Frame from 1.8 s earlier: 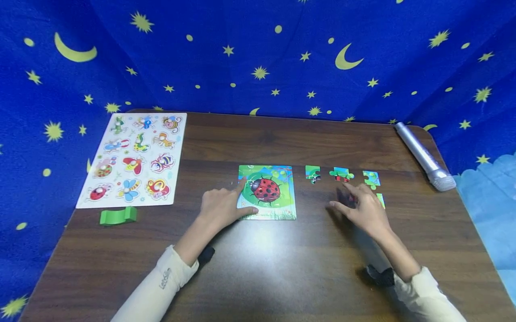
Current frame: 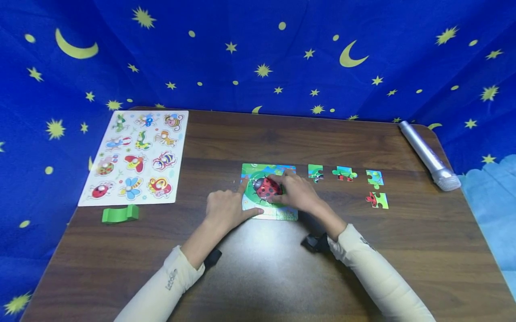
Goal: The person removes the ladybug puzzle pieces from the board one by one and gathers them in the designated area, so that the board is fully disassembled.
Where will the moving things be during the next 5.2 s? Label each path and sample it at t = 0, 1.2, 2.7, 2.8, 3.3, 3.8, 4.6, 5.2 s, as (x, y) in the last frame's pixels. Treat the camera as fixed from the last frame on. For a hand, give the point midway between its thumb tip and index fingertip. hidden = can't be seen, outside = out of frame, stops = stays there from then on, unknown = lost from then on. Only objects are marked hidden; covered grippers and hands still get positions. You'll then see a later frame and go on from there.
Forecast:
red black-spotted ladybug body puzzle piece: (269, 189) (270, 189) (342, 197) (344, 198) stops
right hand: (266, 188) (266, 192) (339, 198) (341, 197) (345, 196) (327, 194) (258, 192) (251, 195)

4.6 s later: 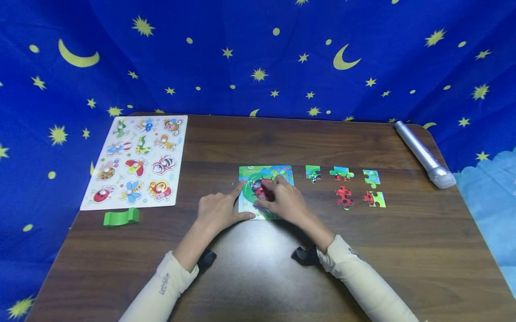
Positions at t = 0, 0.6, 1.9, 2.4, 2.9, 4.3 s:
green ladybug head puzzle piece: (250, 191) (250, 190) (251, 189) (253, 188) (272, 186) (316, 193)
right hand: (257, 193) (250, 196) (249, 194) (249, 192) (269, 187) (308, 192)

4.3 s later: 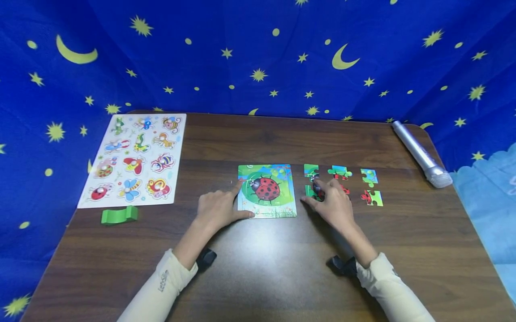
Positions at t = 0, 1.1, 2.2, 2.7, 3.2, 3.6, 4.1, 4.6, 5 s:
lime green and white corner puzzle piece: (286, 209) (284, 208) (285, 207) (298, 207) (338, 220) (365, 224) (379, 223) stops
left hand: (246, 197) (261, 208) (262, 208) (261, 208) (262, 208) (261, 208) (261, 208) (261, 208) (248, 205)
right hand: (306, 190) (278, 202) (281, 203) (292, 208) (332, 219) (359, 224) (372, 222) (356, 217) (308, 211)

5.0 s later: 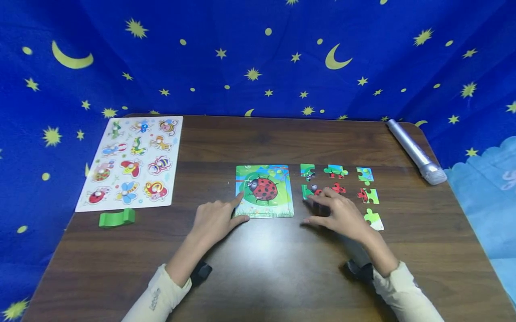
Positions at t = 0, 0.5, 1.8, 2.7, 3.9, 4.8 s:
green and white edge puzzle piece with ladybug legs: (264, 211) (264, 211) (265, 208) (265, 206) (342, 216) (343, 218)
right hand: (305, 210) (267, 204) (265, 206) (267, 202) (342, 216) (329, 212)

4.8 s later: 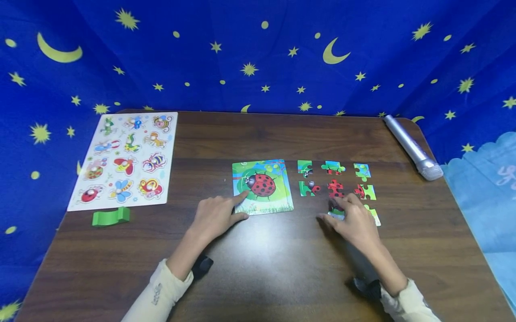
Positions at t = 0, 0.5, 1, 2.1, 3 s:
pale green and white grass corner puzzle piece: (247, 207) (247, 207) (247, 207) (257, 202) (310, 211)
left hand: (247, 203) (237, 201) stops
right hand: (326, 208) (270, 202) (246, 200) (255, 201) (307, 211)

